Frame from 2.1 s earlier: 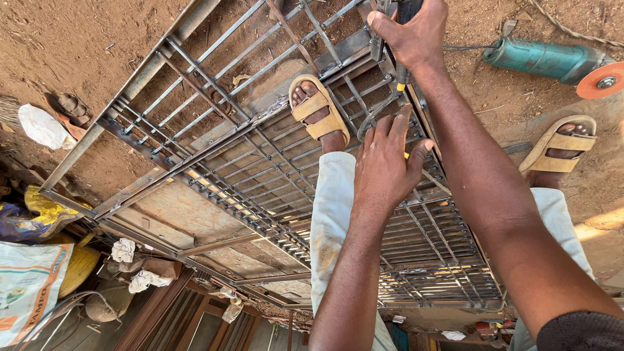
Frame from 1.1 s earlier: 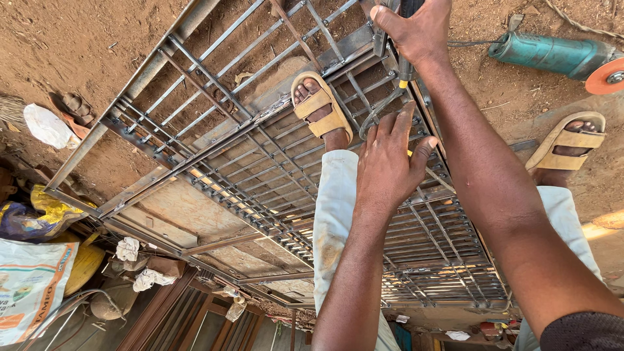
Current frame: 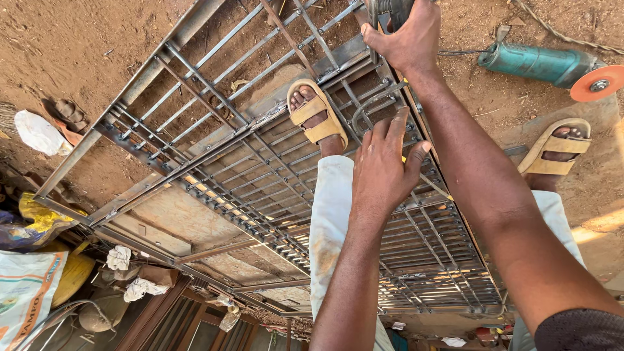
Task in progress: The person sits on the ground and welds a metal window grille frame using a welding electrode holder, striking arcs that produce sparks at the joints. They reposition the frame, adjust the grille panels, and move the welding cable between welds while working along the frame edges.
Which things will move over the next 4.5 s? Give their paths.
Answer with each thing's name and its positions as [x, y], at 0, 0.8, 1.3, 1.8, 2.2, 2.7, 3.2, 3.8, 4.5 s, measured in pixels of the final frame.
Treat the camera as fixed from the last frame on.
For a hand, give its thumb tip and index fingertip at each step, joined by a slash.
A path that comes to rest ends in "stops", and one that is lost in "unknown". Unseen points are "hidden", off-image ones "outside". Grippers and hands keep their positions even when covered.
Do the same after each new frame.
welding electrode holder: [392, 14] [394, 14] [393, 15] [390, 16] [420, 38] [436, 97] [445, 107] stops
left hand: [429, 146]/[402, 107] [429, 144]/[403, 107] [429, 144]/[402, 106] [428, 144]/[400, 106] [427, 148]/[405, 122] [450, 168]/[414, 120] [463, 173]/[430, 123] [464, 174]/[434, 129] [463, 175]/[432, 132]
right hand: [367, 29]/outside [369, 30]/[394, 6] [368, 31]/[396, 3] [366, 32]/[391, 6] [391, 60]/[440, 18] [412, 111]/[441, 85] [430, 112]/[434, 96] stops

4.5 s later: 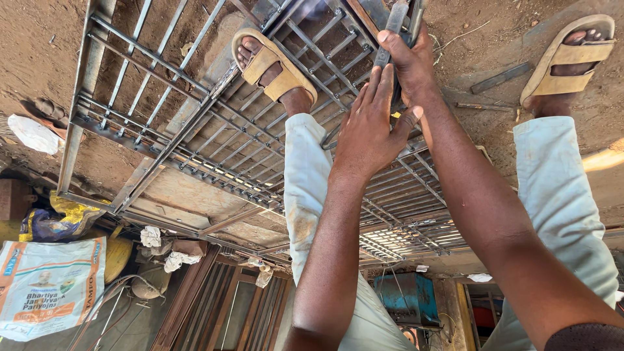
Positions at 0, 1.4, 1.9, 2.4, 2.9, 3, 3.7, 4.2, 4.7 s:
welding electrode holder: [404, 27] [432, 77] [421, 83] [424, 82] [424, 80] [424, 80] [421, 75] [416, 73] [432, 188]
left hand: [422, 111]/[384, 65] [436, 139]/[412, 119] [436, 144]/[408, 125] [439, 142]/[412, 122] [439, 141]/[409, 122] [438, 141]/[409, 123] [433, 138]/[404, 117] [349, 129]/[334, 99] [358, 211]/[357, 175]
right hand: [384, 39]/[395, 17] [408, 91]/[425, 70] [404, 97]/[415, 82] [405, 93]/[415, 80] [406, 92]/[415, 79] [405, 91]/[415, 79] [399, 92]/[413, 79] [388, 92]/[405, 75] [404, 187]/[440, 186]

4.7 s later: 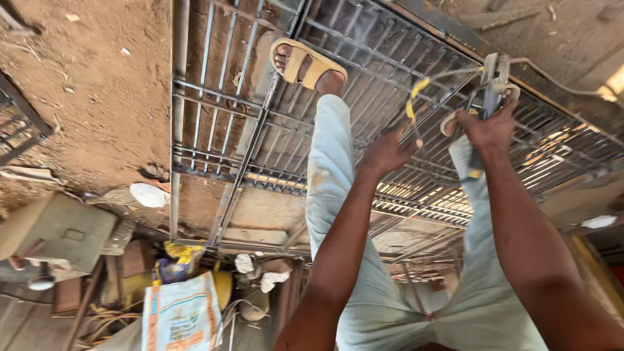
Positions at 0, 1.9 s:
welding electrode holder: [488, 99] [431, 85]
left hand: [421, 141]/[410, 114] [467, 112]/[444, 84]
right hand: [459, 110]/[496, 95] [430, 79]/[442, 76]

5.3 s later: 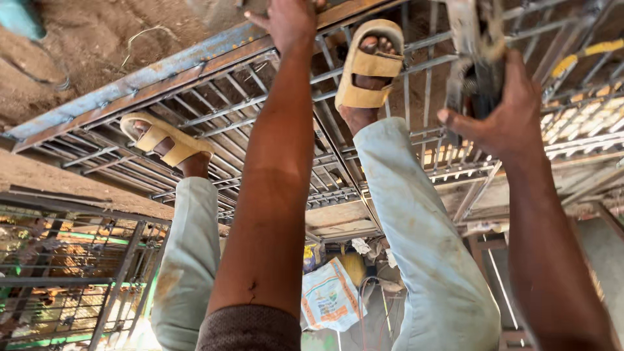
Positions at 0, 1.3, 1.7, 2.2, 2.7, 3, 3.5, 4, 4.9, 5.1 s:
welding electrode holder: [478, 68] [538, 53] [545, 56] [532, 50] [483, 94] [425, 56] [486, 76] [312, 117] [505, 43] [501, 49]
left hand: [305, 1]/[302, 7] [301, 7]/[288, 6] unknown
right hand: [444, 110]/[489, 60] [488, 28]/[501, 17] [484, 35]/[502, 18] [479, 53]/[509, 21] [467, 63]/[502, 40] [395, 81]/[448, 26] [502, 8]/[485, 32] [327, 153]/[319, 99] [483, 4]/[485, 8] [462, 19]/[472, 21]

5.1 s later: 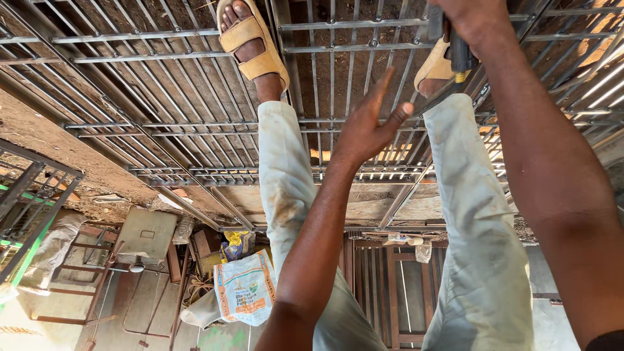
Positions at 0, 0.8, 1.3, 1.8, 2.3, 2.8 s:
welding electrode holder: [453, 34] [457, 34] [458, 36] [452, 39] [446, 49] [441, 51]
left hand: [413, 109]/[387, 67] [434, 111]/[404, 59] [428, 109]/[401, 60] [436, 96]/[399, 45] [453, 73]/[407, 25] [450, 71]/[402, 23]
right hand: outside/[437, 5] outside/[436, 4] outside/[438, 8] [418, 2]/[427, 10] [410, 12]/[423, 9] [402, 13]/[425, 2]

